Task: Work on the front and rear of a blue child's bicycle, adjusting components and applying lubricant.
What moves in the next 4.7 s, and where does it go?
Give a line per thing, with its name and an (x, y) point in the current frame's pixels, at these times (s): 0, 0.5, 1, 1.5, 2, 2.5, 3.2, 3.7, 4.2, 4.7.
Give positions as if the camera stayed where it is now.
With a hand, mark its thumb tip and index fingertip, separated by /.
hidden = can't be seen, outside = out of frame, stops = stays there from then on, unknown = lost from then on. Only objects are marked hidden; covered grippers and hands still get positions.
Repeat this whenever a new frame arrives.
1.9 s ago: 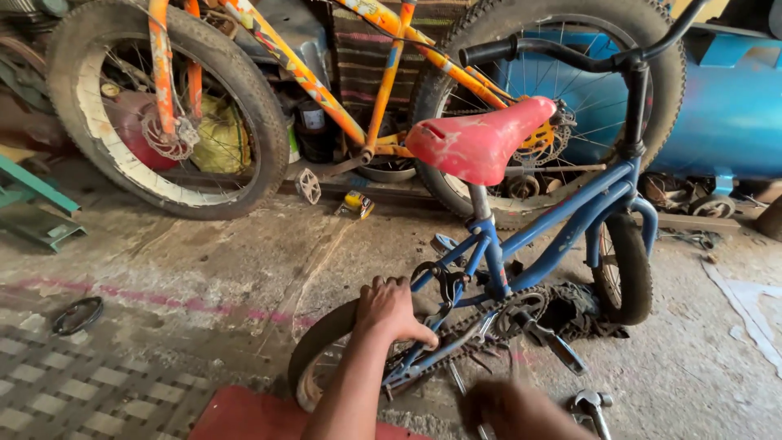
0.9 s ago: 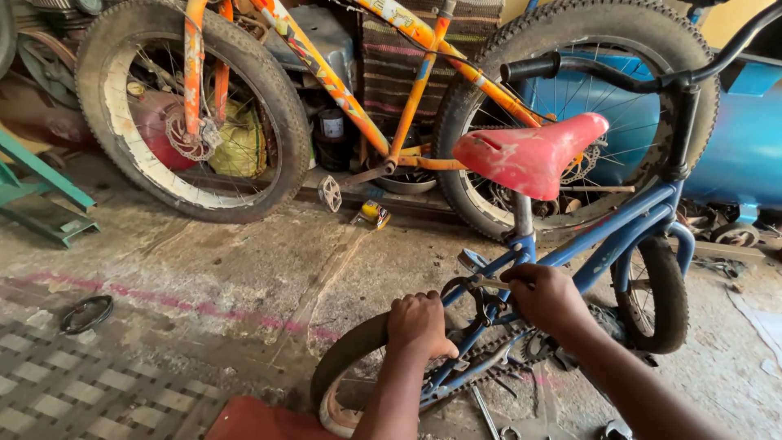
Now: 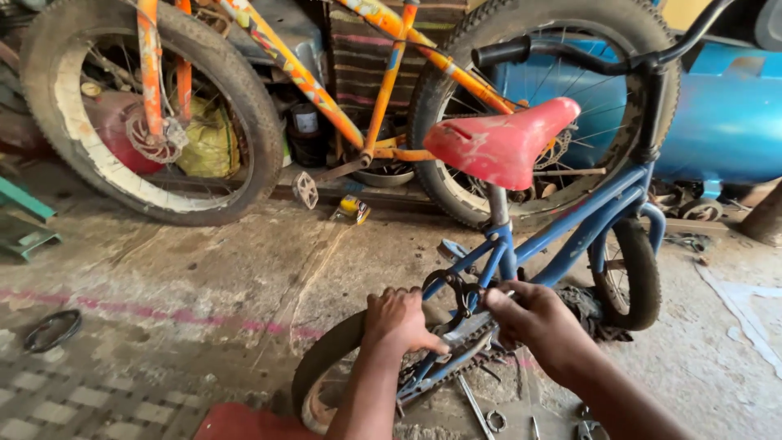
small steel spanner: (470, 323) (474, 299) (478, 278) (465, 280) (468, 280) (448, 306) (468, 291) (469, 284) (448, 298) (471, 283)
left hand: (444, 356)/(411, 303) (438, 349)/(411, 299) (444, 355)/(413, 308) (441, 352)/(412, 311) (438, 349)/(408, 306) (423, 342)/(408, 308) (440, 355)/(409, 303) (442, 356)/(410, 308) (418, 332)/(408, 309) (434, 348)/(410, 306)
right hand: (483, 305)/(482, 322) (475, 353)/(479, 380) (481, 295)/(485, 299) (477, 278)/(478, 273) (476, 286)/(481, 276) (458, 355)/(463, 343) (486, 289)/(491, 294) (489, 282)/(493, 286) (445, 345)/(453, 347) (493, 280)/(496, 285)

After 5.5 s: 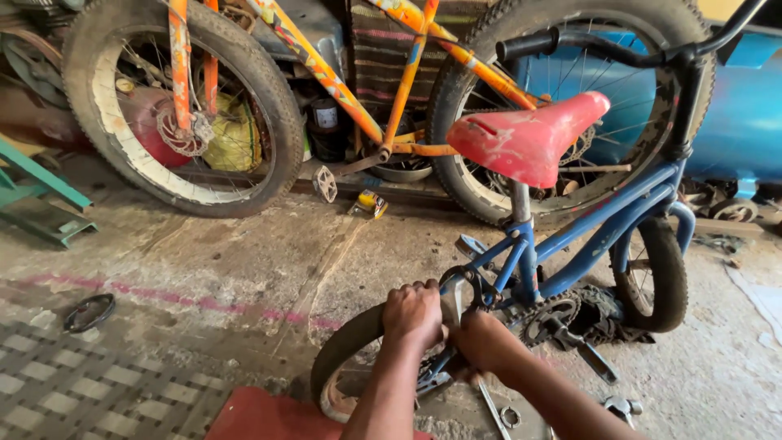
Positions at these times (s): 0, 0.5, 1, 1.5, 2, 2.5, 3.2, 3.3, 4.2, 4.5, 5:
blue child's bicycle with red saddle: (535, 255) (538, 249) (539, 254) (534, 255) (542, 250) (578, 234) (538, 256) (539, 254) (543, 251) (545, 246) (537, 256)
small steel spanner: (458, 302) (487, 278) (482, 284) (464, 305) (491, 282) (489, 261) (479, 290) (476, 291) (493, 282) (493, 279) (479, 285)
left hand: (429, 308)/(427, 292) (445, 338)/(426, 301) (444, 336)/(428, 304) (439, 335)/(425, 293) (443, 341)/(430, 307) (442, 338)/(432, 302) (444, 340)/(427, 303) (437, 332)/(427, 304) (467, 341)/(429, 299) (474, 338)/(428, 301) (475, 336)/(427, 298)
right hand: (455, 342)/(462, 352) (506, 278)/(513, 282) (497, 308)/(507, 316) (480, 348)/(478, 347) (515, 280)/(521, 292) (508, 246)/(510, 243) (495, 299)/(496, 312) (488, 308)/(488, 319) (520, 281)/(520, 282) (516, 276)/(515, 276) (494, 292)/(507, 314)

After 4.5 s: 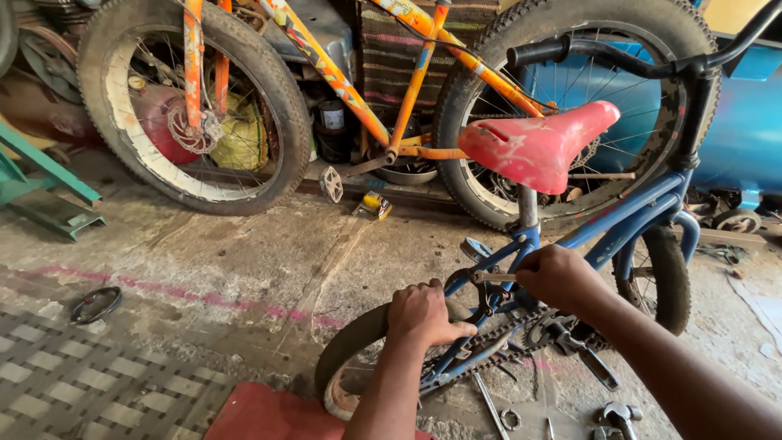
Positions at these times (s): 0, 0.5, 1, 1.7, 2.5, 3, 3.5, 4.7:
blue child's bicycle with red saddle: (547, 247) (540, 256) (535, 254) (547, 245) (575, 236) (541, 256) (540, 262) (546, 251)
small steel spanner: (496, 277) (482, 283) (467, 290) (492, 274) (493, 268) (486, 281) (478, 293) (485, 281)
left hand: (476, 335)/(431, 298) (477, 333)/(430, 295) (443, 311)/(428, 297) (459, 339)/(433, 298) stops
right hand: (519, 275)/(517, 275) (497, 290)/(509, 312) (460, 336)/(466, 351) (513, 271)/(518, 274) (512, 251)/(515, 251) (501, 280)/(509, 300) (484, 334)/(491, 340) (502, 285)/(507, 294)

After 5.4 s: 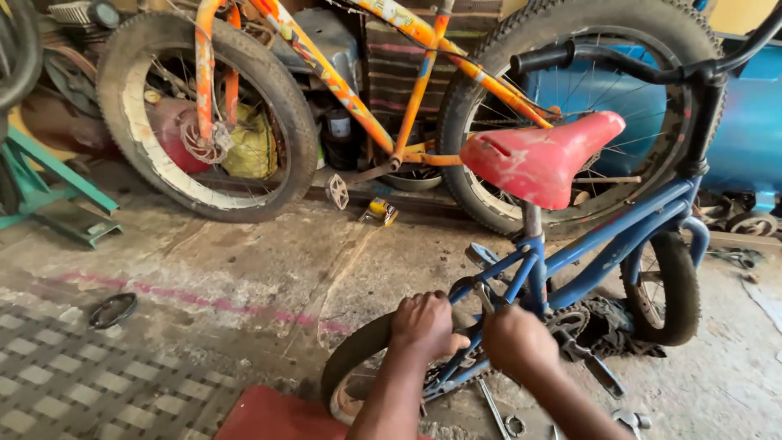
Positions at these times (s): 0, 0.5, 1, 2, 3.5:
small steel spanner: (485, 299) (521, 286) (488, 324) (515, 317) (513, 298)
left hand: (469, 345)/(438, 316) (482, 339)/(440, 297) (457, 326)/(460, 320) (465, 310)/(484, 321) (491, 320)/(499, 315)
right hand: (496, 328)/(502, 337) (532, 318)/(524, 323) (489, 333)/(485, 316) (527, 313)/(525, 308) (530, 311)/(515, 302)

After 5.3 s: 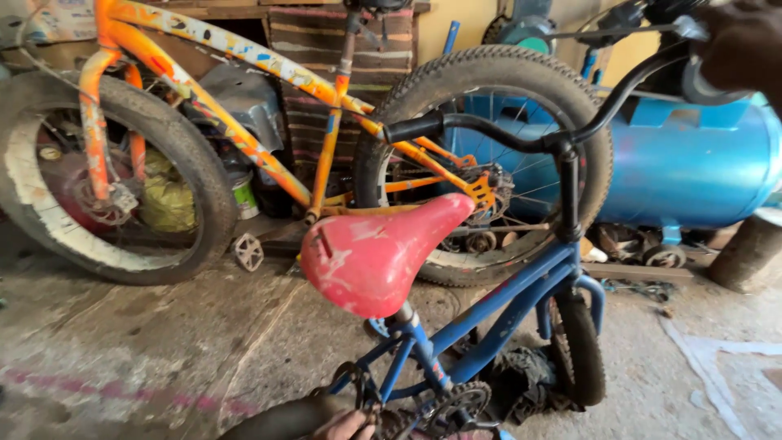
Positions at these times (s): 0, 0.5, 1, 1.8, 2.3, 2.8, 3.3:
blue child's bicycle with red saddle: (446, 336) (442, 331) (358, 352) outside (362, 393) (335, 347) (347, 304)
small steel spanner: hidden hidden hidden (672, 60) (544, 308) (501, 355) (522, 357)
left hand: (366, 437)/(367, 424) (375, 403)/(364, 378) (269, 377)/(261, 361) (355, 190)/(320, 145) (211, 238)/(209, 196) (191, 267)/(181, 222) (462, 348)/(484, 284)

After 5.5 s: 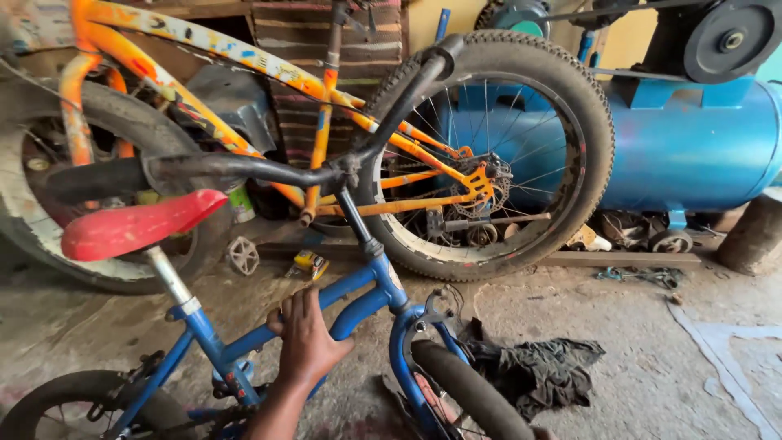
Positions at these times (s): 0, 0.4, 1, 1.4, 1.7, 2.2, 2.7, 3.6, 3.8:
blue child's bicycle with red saddle: (287, 324) (257, 358) (297, 405) (270, 347) (265, 386) (249, 393) (263, 389) (270, 395) (270, 393)
small steel spanner: hidden hidden hidden hidden hidden hidden hidden (490, 325) (472, 332)
left hand: (352, 341)/(319, 286) (326, 369)/(293, 313) outside/(442, 374) outside/(404, 356) outside/(409, 379) outside/(385, 395) (425, 421)/(406, 402) outside/(414, 390) outside/(413, 392)

